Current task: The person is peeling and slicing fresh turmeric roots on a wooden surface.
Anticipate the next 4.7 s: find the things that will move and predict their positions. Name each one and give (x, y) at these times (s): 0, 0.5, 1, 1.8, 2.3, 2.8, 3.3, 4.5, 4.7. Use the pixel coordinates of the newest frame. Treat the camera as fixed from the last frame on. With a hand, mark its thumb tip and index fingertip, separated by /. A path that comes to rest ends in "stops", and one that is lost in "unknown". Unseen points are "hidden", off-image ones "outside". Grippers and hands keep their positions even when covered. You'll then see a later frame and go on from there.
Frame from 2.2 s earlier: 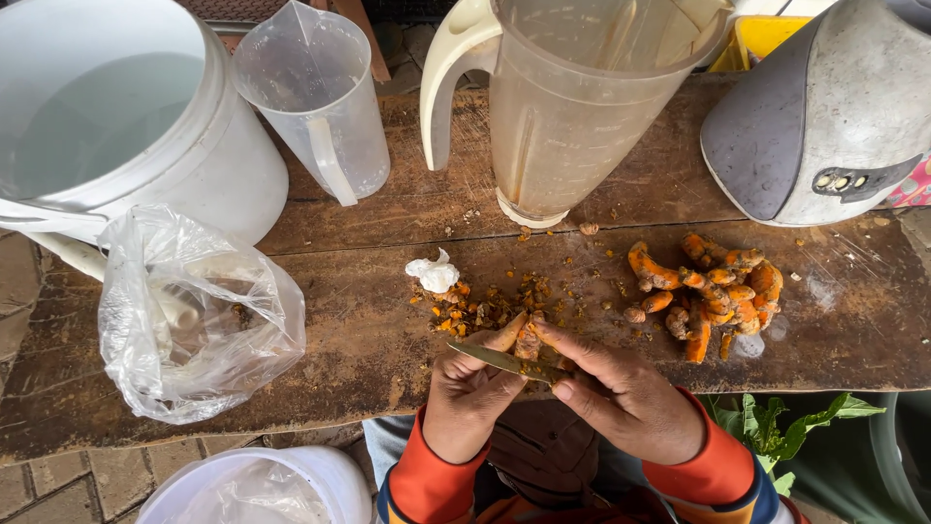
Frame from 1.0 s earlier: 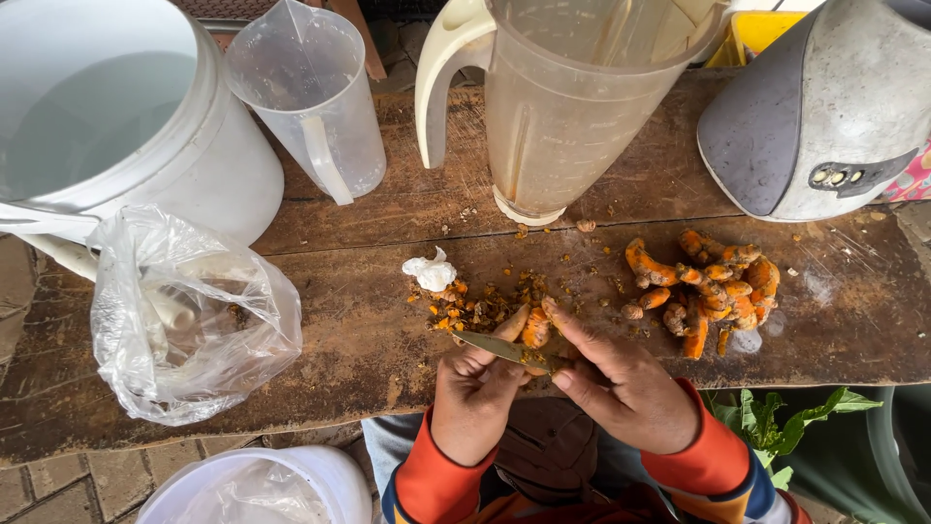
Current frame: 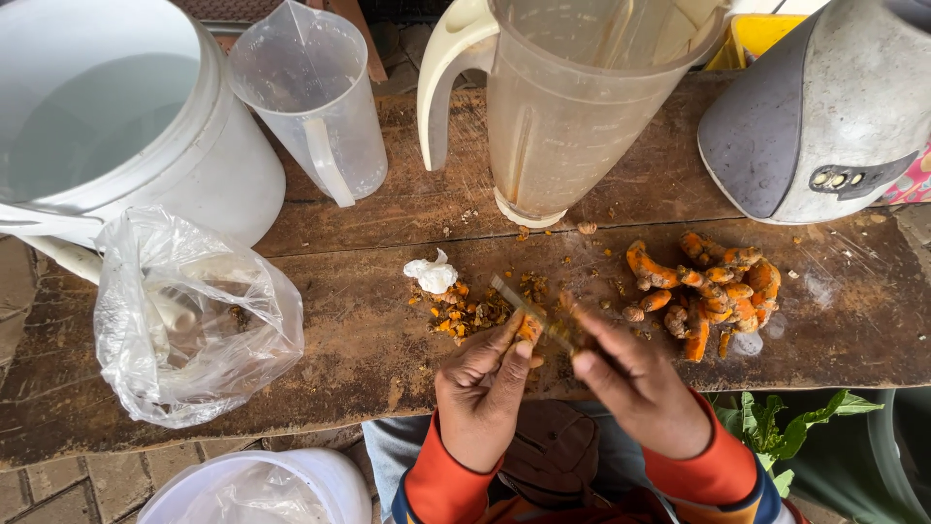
small knife: (532, 311) (533, 301) (531, 299) (521, 306) (519, 322) (528, 316) (519, 322) (512, 326) (518, 307)
turmeric root piece: (529, 333) (548, 345) (554, 346) (552, 344) (553, 337) (548, 336) (548, 335) (539, 339) (546, 347)
left hand: (527, 349)/(525, 314) (532, 357)/(536, 321) (554, 367)/(554, 330) (549, 354)/(555, 330) (535, 349)/(554, 351) (551, 358)/(548, 326) (551, 358)/(547, 333) (545, 366)/(546, 331) (548, 368)/(547, 330)
right hand: (582, 364)/(577, 316) (579, 355)/(568, 317) (576, 348)/(572, 317) (565, 354)/(562, 309) (570, 362)/(568, 309) (577, 362)/(566, 313) (571, 362)/(563, 310) (564, 366)/(555, 325) (566, 355)/(559, 325)

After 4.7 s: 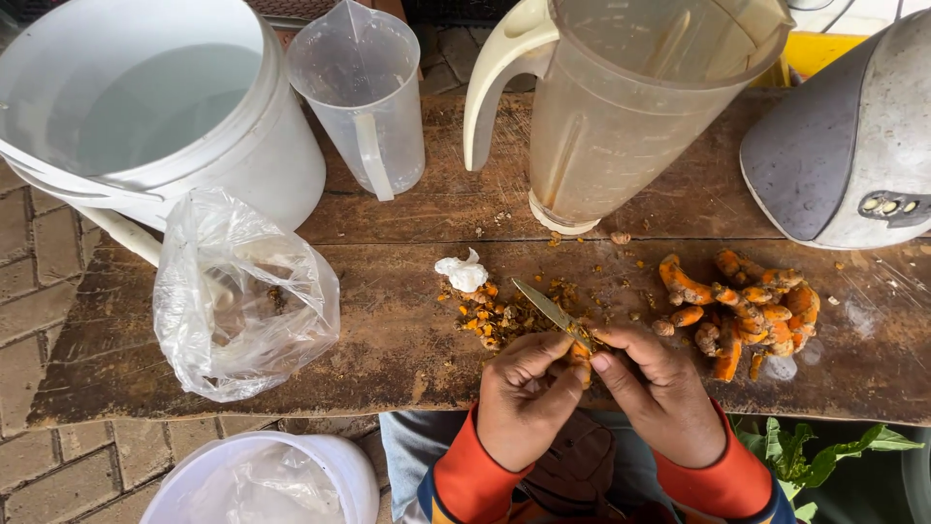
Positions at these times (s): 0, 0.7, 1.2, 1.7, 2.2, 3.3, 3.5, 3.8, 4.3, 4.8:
small knife: (551, 310) (540, 331) (557, 334) (566, 316) (568, 297) (503, 315) (528, 294) (525, 319) (540, 302) (557, 301)
turmeric root piece: (579, 351) (577, 347) (580, 335) (572, 338) (579, 346) (466, 347) (500, 323) (539, 327) (544, 330) (549, 334)
left hand: (580, 373)/(582, 334) (572, 366)/(578, 349) (560, 350)/(572, 331) (568, 357)/(574, 323) (573, 371)/(577, 331) (464, 362)/(467, 334) (488, 348)/(481, 309) (534, 351)/(529, 316) (547, 353)/(544, 327) (556, 354)/(553, 334)
right hand: (598, 361)/(592, 331) (592, 375)/(590, 324) (611, 375)/(604, 323) (617, 366)/(611, 325) (602, 355)/(602, 329) (559, 372)/(543, 334) (577, 352)/(564, 317) (581, 367)/(578, 318) (584, 352)/(577, 315) (600, 356)/(582, 326)

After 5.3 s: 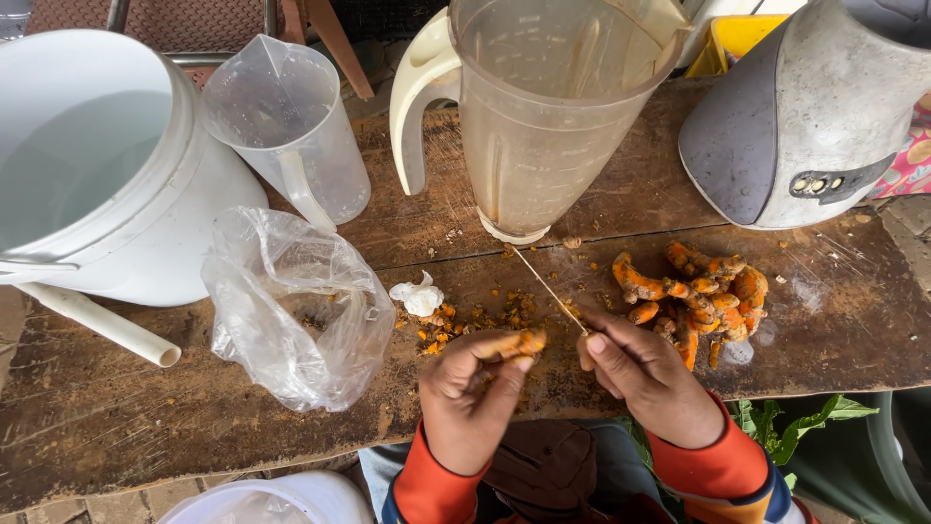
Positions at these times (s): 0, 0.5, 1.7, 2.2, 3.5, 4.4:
small knife: (551, 293) (544, 301) (552, 302) (527, 280) (667, 226) (484, 380)
turmeric root piece: (524, 344) (504, 342) (459, 335) (440, 341) hidden (655, 281)
knobby turmeric root piece: hidden hidden (528, 339) (528, 339) (525, 335) (489, 353)
left hand: (526, 364)/(520, 342) (496, 352)/(498, 335) (464, 357)/(460, 331) (444, 361)/(435, 337) (534, 351)/(519, 314) (482, 371)/(475, 326)
right hand: (594, 353)/(568, 335) (586, 357)/(574, 322) (573, 337)/(592, 292) (578, 342)/(558, 294) (684, 271)/(715, 256) (534, 411)/(517, 370)

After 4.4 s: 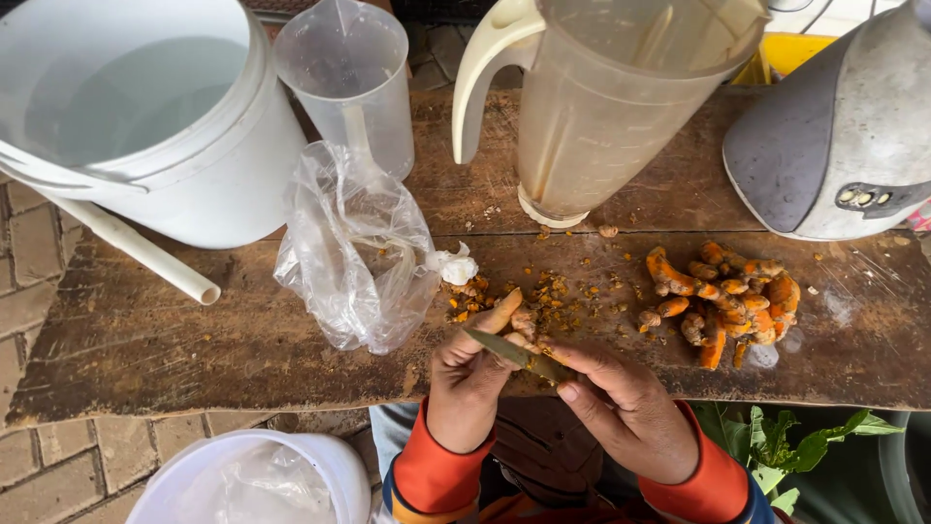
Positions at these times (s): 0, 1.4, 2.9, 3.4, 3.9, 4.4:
small knife: (518, 355) (519, 332) (522, 322) (529, 356) (527, 323) (534, 319)
knobby turmeric root piece: (524, 330) (547, 351) (554, 348) (546, 340) (559, 351) (562, 347)
left hand: (517, 346)/(513, 303) (549, 383)/(552, 345) (555, 374)/(558, 336) (538, 364)/(540, 323) (555, 367)/(558, 344) (551, 368)/(557, 340)
right hand: (564, 390)/(553, 348) (566, 372)/(555, 337) (573, 363)/(564, 327) (579, 386)/(565, 337) (576, 368)/(572, 332) (585, 363)/(575, 329)

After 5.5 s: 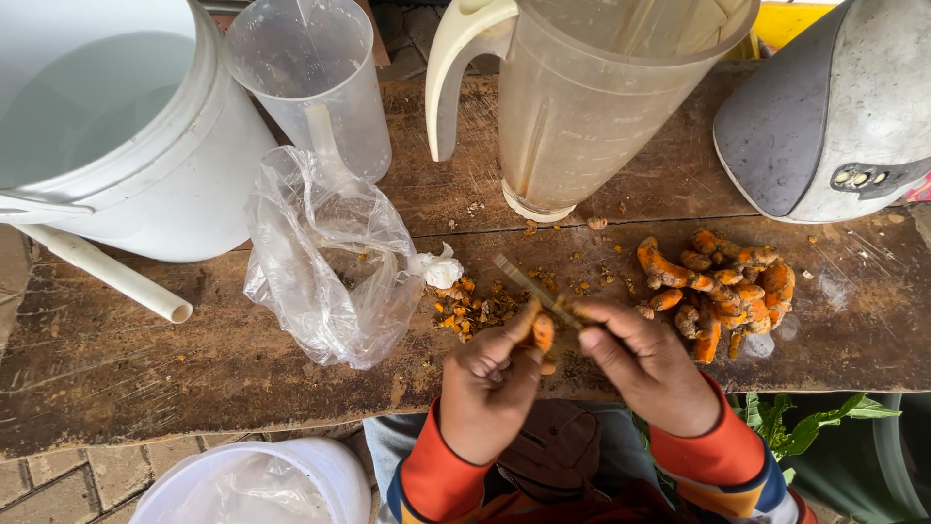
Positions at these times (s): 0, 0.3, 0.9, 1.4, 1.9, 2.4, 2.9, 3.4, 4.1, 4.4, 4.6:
small knife: (535, 290) (523, 341) (520, 351) (515, 341) (510, 314) (510, 328) (522, 334) (519, 352) (519, 335) (529, 355) (522, 324)
left hand: (535, 357)/(543, 311) (526, 348)/(529, 325) (527, 361)/(527, 325) (530, 357)/(530, 325) (540, 365)/(536, 335) (544, 365)/(543, 327) (524, 350)/(524, 313) (537, 365)/(547, 348) (554, 371)/(553, 351) (551, 370)/(552, 348) (559, 375)/(560, 346)
right hand: (587, 341)/(575, 311) (579, 374)/(567, 327) (573, 382)/(554, 337) (569, 374)/(555, 330) (564, 360)/(554, 333) (562, 362)/(554, 335) (573, 368)/(561, 324) (572, 376)/(557, 330) (577, 368)/(568, 327) (585, 381)/(567, 334) (579, 364)/(567, 330)

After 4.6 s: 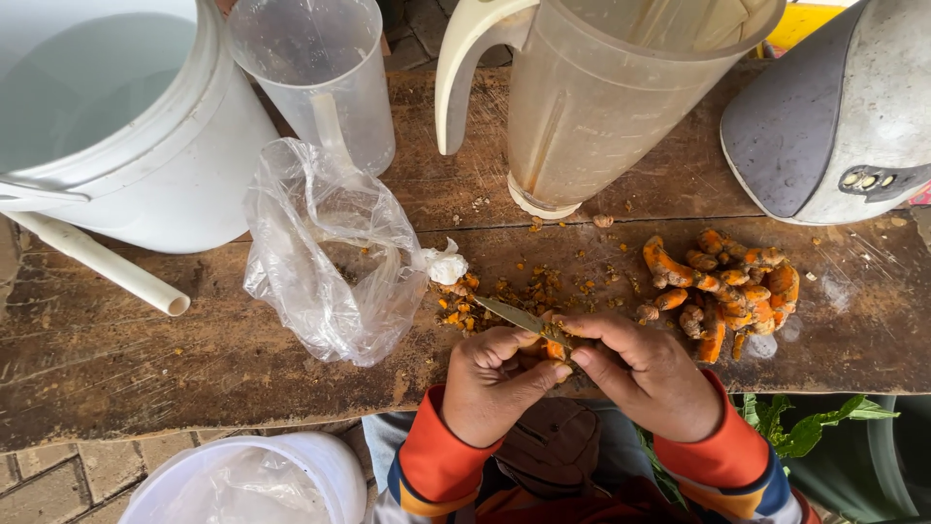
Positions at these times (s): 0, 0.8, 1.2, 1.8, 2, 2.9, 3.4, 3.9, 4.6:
small knife: (522, 319) (506, 328) (514, 324) (557, 290) (534, 315) (534, 318) (509, 326) (568, 274) (573, 303)
knobby turmeric root piece: (554, 345) (538, 345) (539, 337) (533, 322) (524, 326) (529, 329) (522, 326) (489, 328) (566, 324)
left hand: (559, 370)/(560, 341) (532, 348)/(546, 325) (532, 349)/(544, 318) (529, 344)/(531, 295) (523, 342)/(524, 299) (518, 338)/(522, 306) (521, 343)/(512, 312) (492, 355)/(475, 325) (569, 361)/(575, 319)
right hand: (579, 359)/(568, 326) (559, 366)/(552, 319) (571, 362)/(562, 317) (598, 345)/(591, 305) (584, 359)/(579, 312) (584, 366)/(571, 327) (561, 368)/(550, 328) (599, 313)/(623, 298) (587, 346)/(592, 328)

